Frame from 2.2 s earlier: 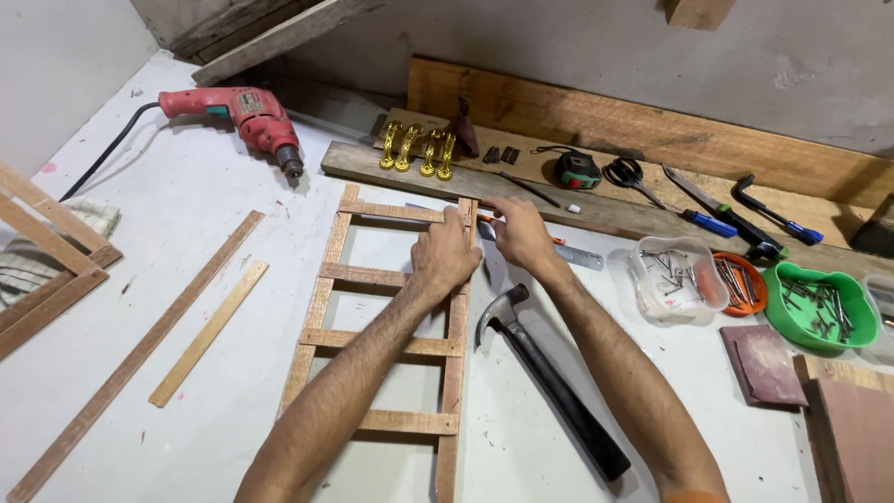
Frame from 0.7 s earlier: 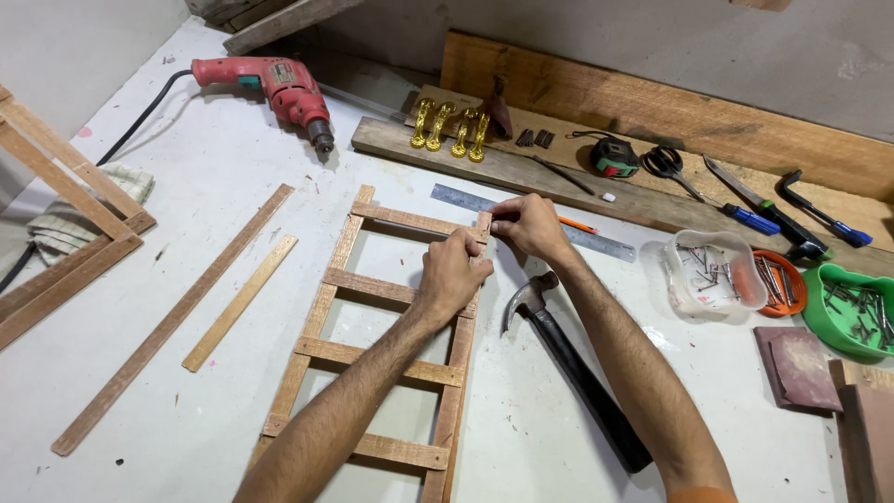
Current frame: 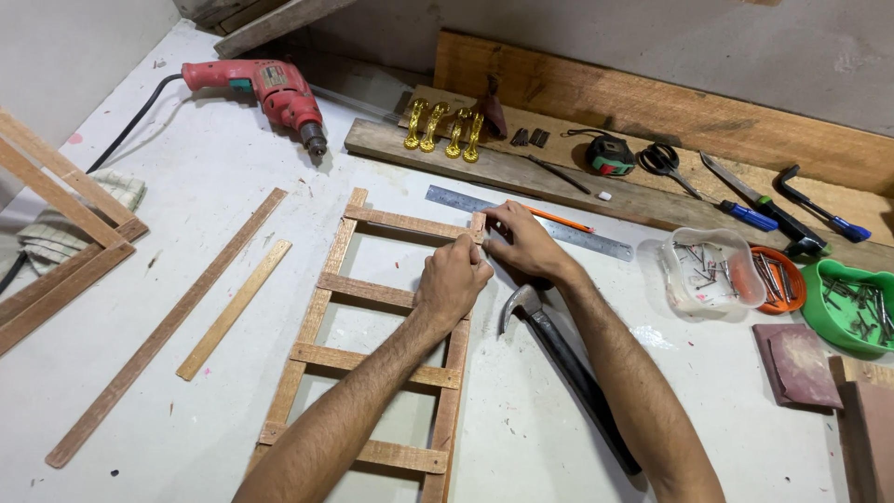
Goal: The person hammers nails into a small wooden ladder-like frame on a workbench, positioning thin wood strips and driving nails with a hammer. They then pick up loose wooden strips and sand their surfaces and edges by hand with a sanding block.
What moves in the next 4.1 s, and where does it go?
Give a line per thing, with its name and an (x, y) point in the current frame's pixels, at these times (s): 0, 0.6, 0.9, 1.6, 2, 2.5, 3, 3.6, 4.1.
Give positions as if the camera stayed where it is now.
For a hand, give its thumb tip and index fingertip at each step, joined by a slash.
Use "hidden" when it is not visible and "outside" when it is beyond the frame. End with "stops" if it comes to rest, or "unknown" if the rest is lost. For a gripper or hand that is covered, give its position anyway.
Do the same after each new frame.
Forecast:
black-handled claw hammer: (567, 369) (567, 369) (567, 369) (567, 369) (573, 316) (570, 291) (575, 289) (579, 290) (589, 297)
left hand: (483, 264)/(473, 261) (490, 260)/(472, 247) (492, 266)/(477, 250) (504, 269)/(494, 256) (509, 267)/(500, 251) (504, 267)/(497, 237) (505, 270)/(494, 249) (500, 269)/(494, 246) (502, 272)/(499, 238)
right hand: (486, 244)/(480, 213) (482, 266)/(479, 213) (488, 265)/(487, 220) (520, 304)/(551, 283) (563, 332)/(571, 327) (537, 258)/(541, 255) (539, 250)/(544, 233) (539, 248)/(545, 246) (549, 249)/(551, 238)

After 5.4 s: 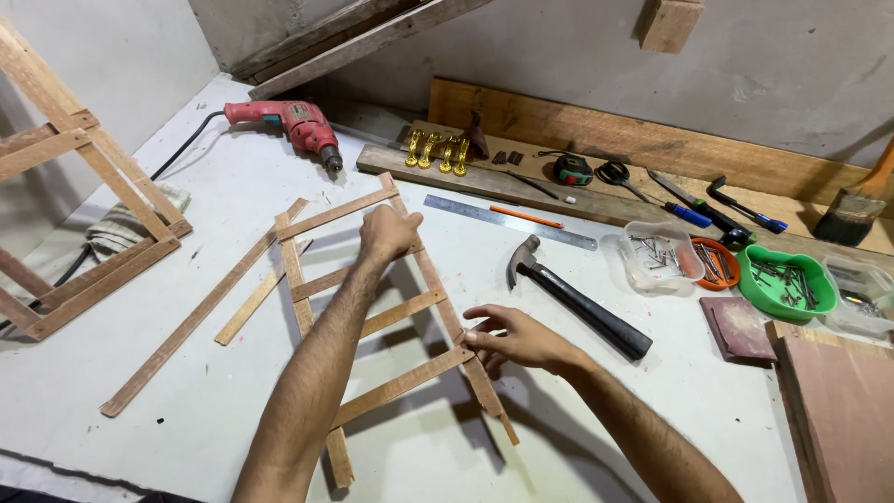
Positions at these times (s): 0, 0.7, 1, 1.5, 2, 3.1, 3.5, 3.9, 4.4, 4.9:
ladder-like wooden frame: (384, 321) (364, 339) (373, 338) (380, 314) (399, 300) (424, 287) stops
black-handled claw hammer: (576, 299) (576, 299) (576, 299) (576, 299) (572, 291) (570, 273) (543, 254) (537, 256) (535, 252) (532, 259)
left hand: (419, 219)/(405, 234) (431, 259)/(421, 243) (440, 280)/(444, 271) (432, 250)/(438, 246) (452, 250)/(454, 248) (494, 247)/(500, 234) (490, 242)/(491, 240) stops
right hand: (470, 336)/(466, 321) (478, 317)/(466, 307) (481, 290)/(468, 283) (540, 227)/(541, 227) (563, 307)/(574, 297) (556, 262)/(555, 272) (530, 246)/(528, 258) (524, 250)/(523, 260) (518, 248)/(517, 256) (516, 252)/(513, 261)

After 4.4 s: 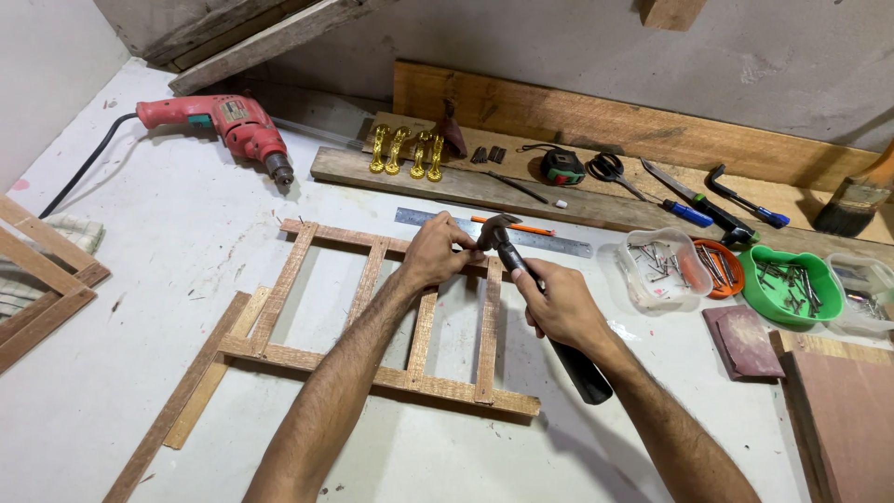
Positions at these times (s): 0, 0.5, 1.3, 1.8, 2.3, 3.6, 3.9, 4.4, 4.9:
ladder-like wooden frame: (404, 314) (402, 315) (398, 315) (396, 308) (377, 306) (46, 348) outside outside outside
black-handled claw hammer: (545, 305) (541, 310) (556, 313) (575, 312) (567, 323) (520, 299) stops
left hand: (480, 260)/(477, 254) (479, 260)/(478, 253) (474, 274)/(475, 251) (465, 264)/(459, 254) (425, 260)/(412, 230) (131, 267)/(116, 282) (1, 274)/outside outside outside
right hand: (513, 274)/(511, 280) (512, 279)/(508, 286) (526, 280)/(525, 289) (546, 282)/(551, 268) (555, 329)/(571, 312) (269, 277)/(266, 275) (162, 273)/(163, 272) (74, 265)/(80, 262) (95, 281)/(87, 264)

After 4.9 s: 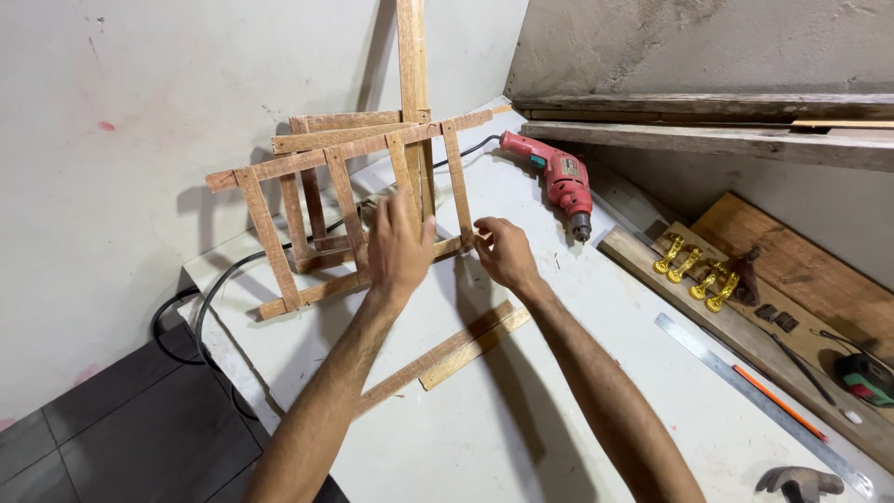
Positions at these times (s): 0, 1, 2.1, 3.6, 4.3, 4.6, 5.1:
long brown wood strip: (401, 379) (399, 376) (439, 353) hidden hidden hidden hidden
short pale wood strip: (475, 348) (482, 336) (506, 309) hidden hidden hidden hidden
left hand: (435, 222)/(405, 190) (483, 366)/(474, 345) (535, 333)/(530, 308) outside outside outside outside
right hand: (475, 238)/(476, 224) (525, 329)/(523, 322) (560, 326)/(554, 291) outside outside outside outside

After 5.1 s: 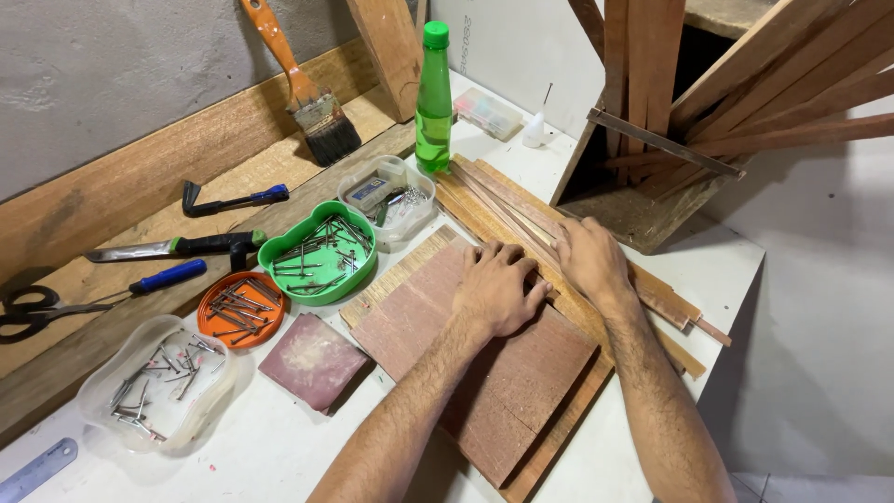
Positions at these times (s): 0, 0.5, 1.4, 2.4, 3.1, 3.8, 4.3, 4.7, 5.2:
speckled reddish wood strip: (615, 265) (596, 247) (377, 369) outside outside outside stops
folded maroon sandpaper block: (313, 363) (313, 363) (313, 363) (313, 363) (313, 363) (313, 363) (301, 354) (281, 374) (265, 400)
left hand: (548, 286)/(529, 269) (547, 287)/(530, 264) (315, 423)/(308, 405) outside outside outside outside/(204, 493) (236, 455)/(220, 434) (214, 488)/(169, 456)
right hand: (558, 245)/(566, 224) (557, 243)/(566, 219) (361, 414)/(382, 392) outside outside outside/(226, 473) (261, 421)/(283, 388) (248, 368)/(254, 351) (226, 431)/(241, 416)

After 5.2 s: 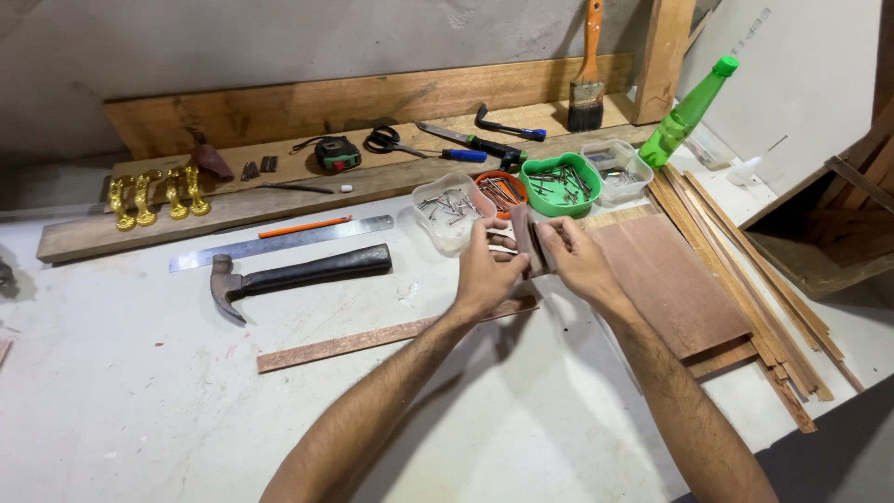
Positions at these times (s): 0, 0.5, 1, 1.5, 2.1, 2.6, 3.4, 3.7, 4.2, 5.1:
speckled reddish wood strip: (400, 333) (404, 330) (396, 338) (401, 333) (401, 335) (401, 333) (396, 333) (390, 336) (388, 336) (378, 335)
folded maroon sandpaper block: (528, 240) (525, 288) (483, 326) (516, 311) (517, 316) (535, 314) (505, 314) (491, 318) (479, 322) (476, 322)
left hand: (526, 257)/(504, 228) (460, 324)/(460, 312) (444, 329)/(437, 313) (442, 324)/(444, 299) (435, 326)/(437, 310) (440, 329)/(435, 315) (437, 327)/(435, 324) (433, 330)/(429, 329) (436, 326)/(433, 327) (349, 342)/(346, 328)
right hand: (545, 229)/(541, 230) (531, 311)/(510, 283) (484, 357)/(454, 328) (512, 332)/(489, 310) (525, 337)/(490, 314) (539, 337)/(508, 316) (511, 334)/(479, 316) (498, 337)/(468, 322) (483, 340)/(453, 323) (486, 350)/(446, 332)

